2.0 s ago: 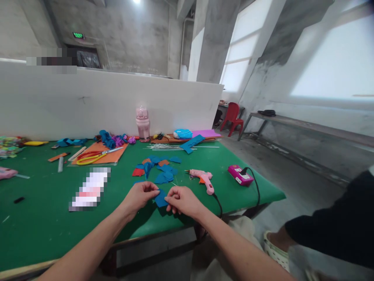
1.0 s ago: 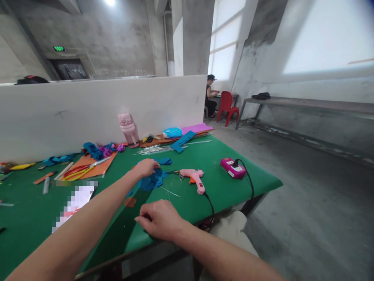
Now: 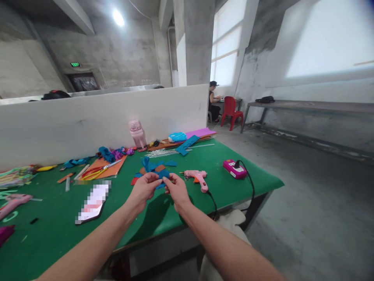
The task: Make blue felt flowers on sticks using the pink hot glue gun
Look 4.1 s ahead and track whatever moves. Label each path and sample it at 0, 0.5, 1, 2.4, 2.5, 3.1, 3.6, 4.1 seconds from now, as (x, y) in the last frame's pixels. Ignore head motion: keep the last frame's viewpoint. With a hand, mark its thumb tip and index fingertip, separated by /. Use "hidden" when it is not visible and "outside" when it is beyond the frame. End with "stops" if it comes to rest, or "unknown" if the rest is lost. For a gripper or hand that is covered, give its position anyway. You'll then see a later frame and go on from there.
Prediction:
blue felt flower on a stick: (162, 178) (163, 194) (162, 197) (159, 206) stops
pink hot glue gun: (198, 176) (198, 176) (197, 176) (180, 185) (180, 186) (174, 192) stops
left hand: (163, 177)/(158, 177) (163, 190)/(161, 192) (160, 191)/(157, 194) (157, 200)/(156, 203) stops
right hand: (162, 178)/(164, 179) (164, 192)/(166, 192) (202, 182)/(207, 184) (182, 196)/(180, 191) (181, 198)/(180, 193) (175, 203)/(174, 200) (176, 204)/(175, 203) (176, 204)/(175, 203)

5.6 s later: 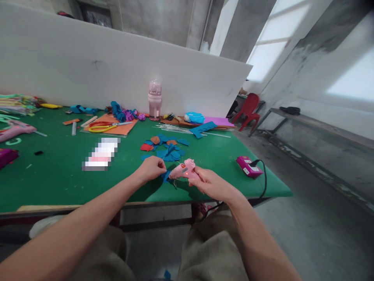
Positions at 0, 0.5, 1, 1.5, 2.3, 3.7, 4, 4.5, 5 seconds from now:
blue felt flower on a stick: (166, 176) (166, 177) (167, 177) (167, 177) (166, 177) (167, 177) (172, 174) (170, 175) (169, 135)
pink hot glue gun: (186, 169) (187, 169) (188, 168) (190, 168) (185, 170) (206, 158) (214, 158) (224, 169) (224, 169)
left hand: (166, 171)/(165, 173) (166, 171)/(165, 173) (166, 171)/(165, 173) (166, 171)/(165, 173) (165, 171)/(165, 173) (167, 171)/(165, 173) (174, 165)/(167, 166) (168, 170)/(167, 170) (167, 158)/(170, 159)
right hand: (191, 180)/(187, 178) (192, 180)/(190, 180) (193, 179)/(190, 178) (195, 178)/(192, 176) (189, 181)/(185, 176) (209, 164)/(205, 165) (213, 160)/(213, 166) (170, 173)/(171, 172) (192, 152)/(193, 155)

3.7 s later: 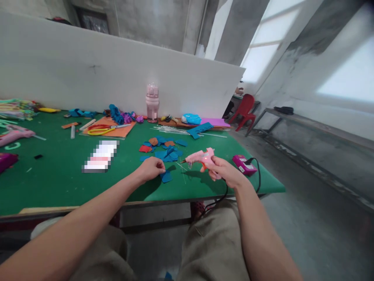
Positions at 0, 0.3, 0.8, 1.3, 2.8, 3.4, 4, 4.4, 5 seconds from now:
blue felt flower on a stick: (166, 177) (171, 173) (168, 174) (167, 136) (168, 155) stops
left hand: (166, 171)/(164, 173) (172, 165)/(166, 166) (167, 169)/(166, 170) (165, 158)/(168, 158) (168, 178)/(164, 177) stops
right hand: (206, 163)/(202, 165) (209, 160)/(210, 166) (168, 172)/(170, 172) (189, 152)/(190, 154) (177, 156)/(176, 160) stops

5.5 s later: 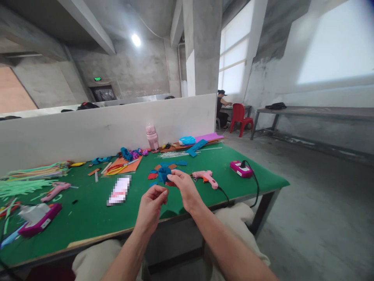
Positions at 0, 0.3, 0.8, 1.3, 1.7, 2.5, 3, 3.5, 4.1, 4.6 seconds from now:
blue felt flower on a stick: (164, 175) (163, 174) (161, 176) (160, 176) (158, 176) (153, 187) (152, 191) (151, 197) (161, 179) (159, 182)
left hand: (168, 192)/(166, 193) (167, 191)/(164, 194) (166, 192)/(164, 195) (166, 191)/(163, 195) (166, 191)/(163, 194) (151, 187)/(154, 181) (151, 190)/(155, 184) (140, 184)/(150, 185) (154, 187)/(156, 186) (159, 189)/(161, 187)
right hand: (168, 176)/(166, 178) (162, 184)/(164, 175) (161, 187)/(161, 179) (160, 186)/(160, 181) (161, 186)/(159, 181) (157, 197)/(156, 193) (157, 199)/(156, 194) (158, 205)/(157, 200) (165, 188)/(166, 183) (162, 191)/(164, 185)

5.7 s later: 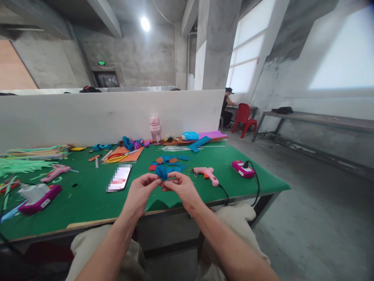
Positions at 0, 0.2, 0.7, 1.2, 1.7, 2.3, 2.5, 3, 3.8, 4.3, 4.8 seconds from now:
blue felt flower on a stick: (162, 173) (162, 173) (158, 171) (157, 171) (154, 170) (154, 171) (153, 171) (164, 176) (163, 181) (162, 177) (160, 174)
left hand: (162, 180)/(160, 180) (163, 180)/(161, 180) (162, 179)/(160, 181) (161, 178)/(159, 180) (160, 177)/(158, 177) (160, 178)/(158, 175) (159, 178)/(157, 173) (161, 184)/(161, 179) (164, 186)/(165, 186) stops
right hand: (164, 183)/(167, 178) (164, 183)/(166, 178) (163, 182)/(164, 178) (164, 182)/(162, 176) (165, 184)/(159, 175) (166, 186)/(159, 174) (166, 185)/(159, 175) (161, 185)/(163, 175) (162, 187)/(161, 180) (165, 185)/(164, 176) (167, 179)/(165, 178)

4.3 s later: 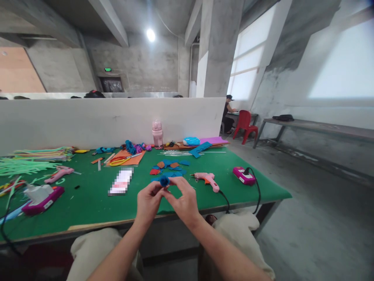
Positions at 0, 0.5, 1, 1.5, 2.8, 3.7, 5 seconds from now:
blue felt flower on a stick: (164, 181) (162, 178) (164, 179) (164, 180) (163, 179) (161, 181) (151, 176)
pink hot glue gun: (207, 178) (207, 178) (207, 178) (207, 178) (207, 178) (207, 177) (182, 175)
left hand: (167, 189)/(166, 191) (170, 188)/(165, 192) (172, 190)/(169, 192) (172, 189)/(168, 193) (167, 186)/(164, 189) (166, 186)/(162, 187) (158, 180)/(153, 183)
right hand: (167, 189)/(166, 180) (169, 184)/(167, 182) (170, 185)/(168, 184) (167, 188)/(167, 185) (169, 184)/(168, 186) (207, 181)/(210, 185) (185, 183)/(179, 180)

